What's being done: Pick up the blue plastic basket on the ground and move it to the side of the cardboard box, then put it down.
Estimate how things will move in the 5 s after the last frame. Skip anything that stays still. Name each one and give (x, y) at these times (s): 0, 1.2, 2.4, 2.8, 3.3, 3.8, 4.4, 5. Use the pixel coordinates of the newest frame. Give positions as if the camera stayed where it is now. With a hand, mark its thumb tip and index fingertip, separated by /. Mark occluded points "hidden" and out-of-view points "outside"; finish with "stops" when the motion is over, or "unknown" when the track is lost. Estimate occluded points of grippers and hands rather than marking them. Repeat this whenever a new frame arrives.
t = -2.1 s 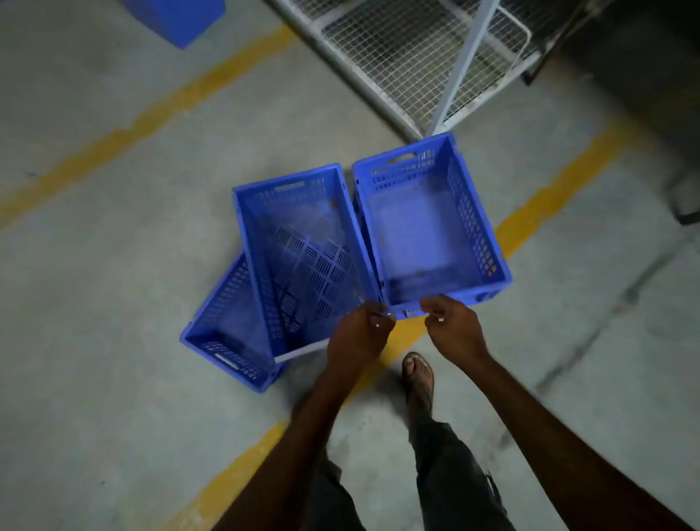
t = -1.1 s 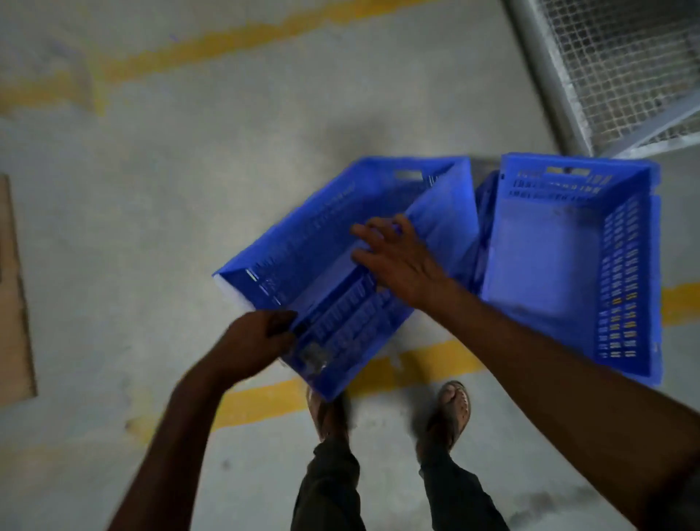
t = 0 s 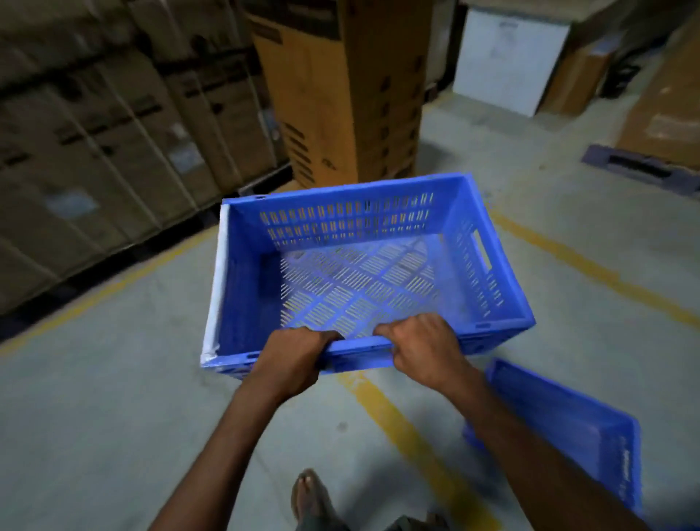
blue lattice-bottom basket with white edge: (361, 274) (115, 244) (173, 262) stops
left hand: (314, 362)/(329, 339) (76, 243)/(76, 237) (171, 281)/(169, 280) (173, 282)/(171, 283) (171, 283)/(169, 284) (154, 265)/(151, 262) (134, 215)/(136, 210) (251, 248)/(265, 230)
right hand: (398, 362)/(383, 342) (110, 230)/(120, 222) (189, 270)/(189, 268) (192, 270)/(192, 269) (192, 271)/(194, 270) (174, 253)/(176, 250) (149, 203)/(154, 204) (265, 255)/(278, 252)

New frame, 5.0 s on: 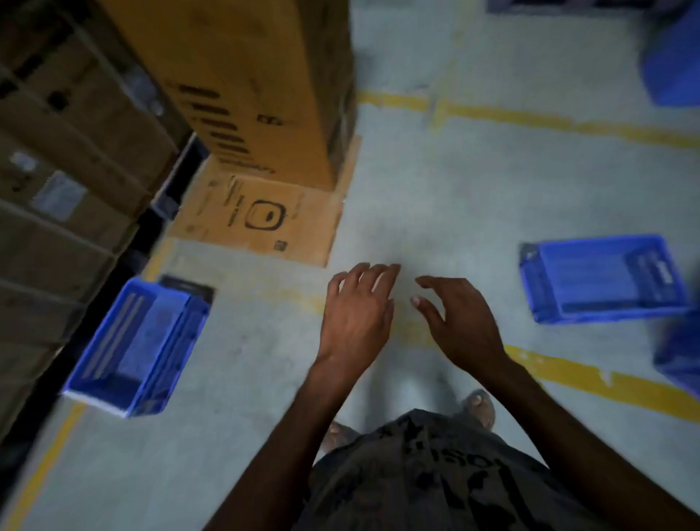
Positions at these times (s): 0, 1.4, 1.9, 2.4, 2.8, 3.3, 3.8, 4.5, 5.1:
blue solid-bottom plastic basket: hidden outside outside outside outside outside (451, 300) (186, 365) (119, 340)
left hand: (406, 297)/(406, 261) outside outside outside outside outside (471, 425)/(473, 384) (145, 410)/(131, 410) (39, 470)/(31, 479)
right hand: (429, 295)/(431, 279) outside outside outside outside outside (659, 343)/(652, 323) (261, 267)/(272, 253) (151, 238)/(157, 231)

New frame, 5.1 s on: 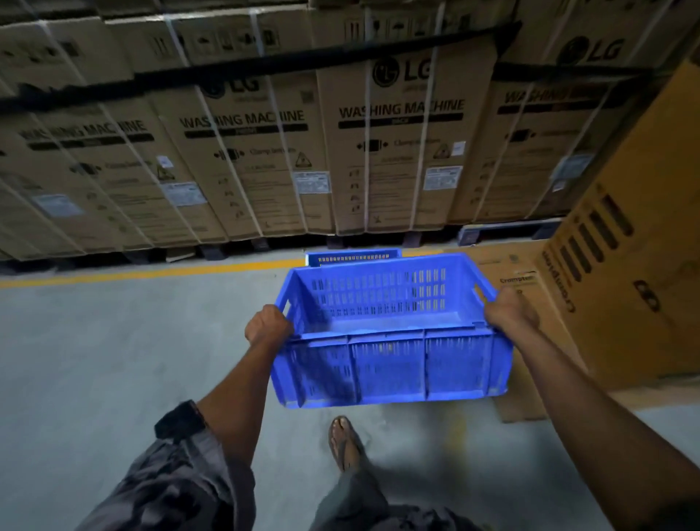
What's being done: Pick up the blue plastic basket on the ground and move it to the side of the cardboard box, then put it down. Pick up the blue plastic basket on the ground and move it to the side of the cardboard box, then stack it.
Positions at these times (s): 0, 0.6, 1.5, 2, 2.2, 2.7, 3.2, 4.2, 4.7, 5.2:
blue solid-bottom plastic basket: (390, 328) (369, 262) (359, 251) (354, 256) (352, 257) (352, 263) (354, 266) (349, 262) stops
left hand: (282, 322)/(274, 317) (322, 271)/(309, 272) (308, 281)/(312, 276) (315, 281)/(317, 276) (312, 280)/(314, 275) (311, 290)/(315, 285) (311, 289)/(314, 284) (370, 290)/(372, 284) (518, 455)/(521, 447) outside
right hand: (490, 303)/(495, 301) (420, 277)/(432, 277) (405, 274)/(405, 269) (392, 275)/(389, 271) (387, 275)/(387, 271) (391, 284)/(387, 280) (391, 283)/(389, 279) (401, 291)/(395, 286) (557, 478)/(547, 464) outside

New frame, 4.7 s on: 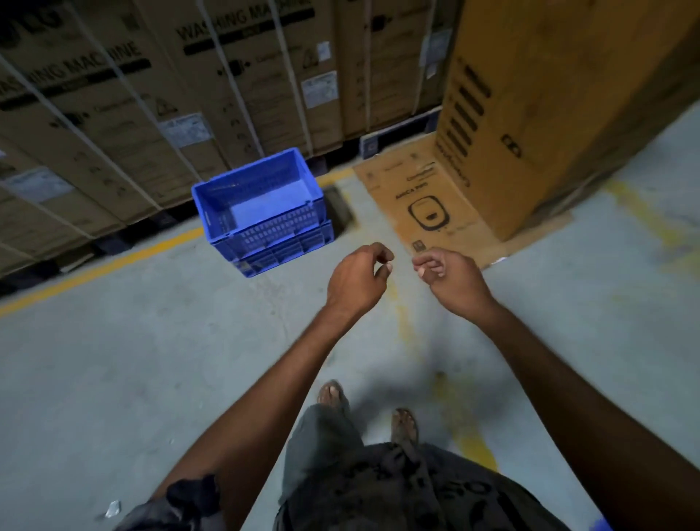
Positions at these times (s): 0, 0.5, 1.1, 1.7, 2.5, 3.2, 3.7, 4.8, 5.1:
blue plastic basket with broken handle: hidden outside outside outside outside outside outside outside (310, 397)
left hand: (394, 267)/(396, 261) (609, 466)/(615, 459) outside outside outside outside unknown
right hand: (427, 274)/(419, 268) (647, 507)/(637, 487) outside outside outside outside unknown

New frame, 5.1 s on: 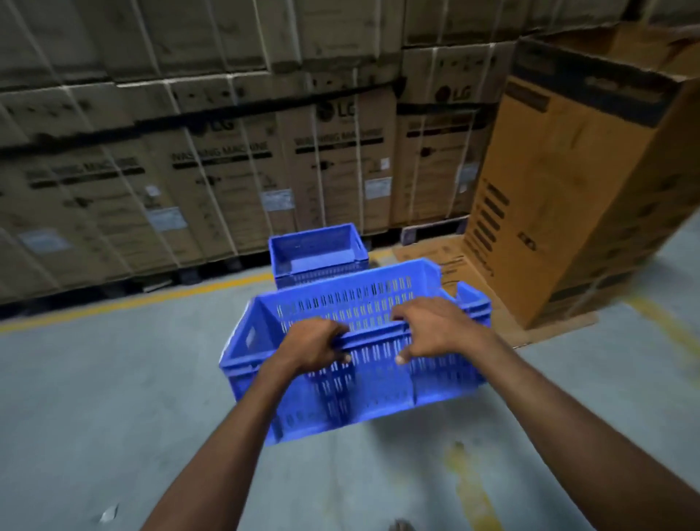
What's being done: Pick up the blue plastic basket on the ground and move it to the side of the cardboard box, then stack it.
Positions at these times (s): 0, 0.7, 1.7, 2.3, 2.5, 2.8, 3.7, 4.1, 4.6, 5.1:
blue plastic basket with broken handle: (355, 350) (327, 250) (320, 240) (319, 246) stops
left hand: (350, 358)/(331, 342) (316, 246)/(310, 240) (309, 243)/(306, 235) (311, 269)/(308, 267) (309, 271)/(308, 268) (311, 270)/(310, 268) (320, 265)/(319, 268) (319, 266)/(319, 268) (316, 273)/(314, 277) (313, 292)/(311, 291)
right hand: (398, 357)/(400, 321) (344, 247)/(344, 238) (333, 241)/(332, 236) (336, 266)/(339, 261) (336, 266)/(338, 263) (338, 265)/(339, 264) (348, 259)/(348, 262) (350, 261)/(347, 263) (343, 272)/(346, 274) (340, 289)/(344, 288)

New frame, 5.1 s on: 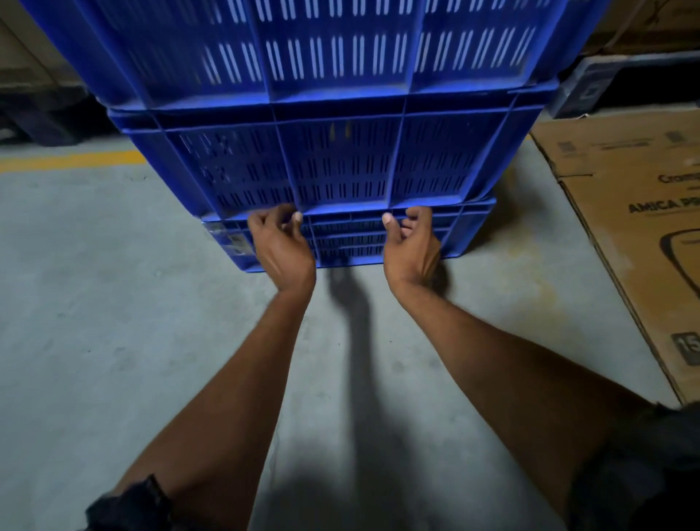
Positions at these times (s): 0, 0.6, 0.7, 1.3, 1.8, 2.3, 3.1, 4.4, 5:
left hand: (296, 214)/(292, 209) (307, 223)/(299, 210) (305, 224)/(301, 212) (304, 223)/(302, 214) (312, 224)/(297, 225) (297, 208)/(306, 233) (292, 119)/(281, 141) (410, 207)/(413, 222) (432, 194)/(432, 212)
right hand: (389, 214)/(405, 214) (396, 211)/(398, 205) (396, 210)/(398, 207) (393, 211)/(397, 209) (394, 222)/(394, 220) (401, 196)/(389, 226) (406, 116)/(421, 129) (477, 205)/(472, 223) (486, 189)/(499, 195)

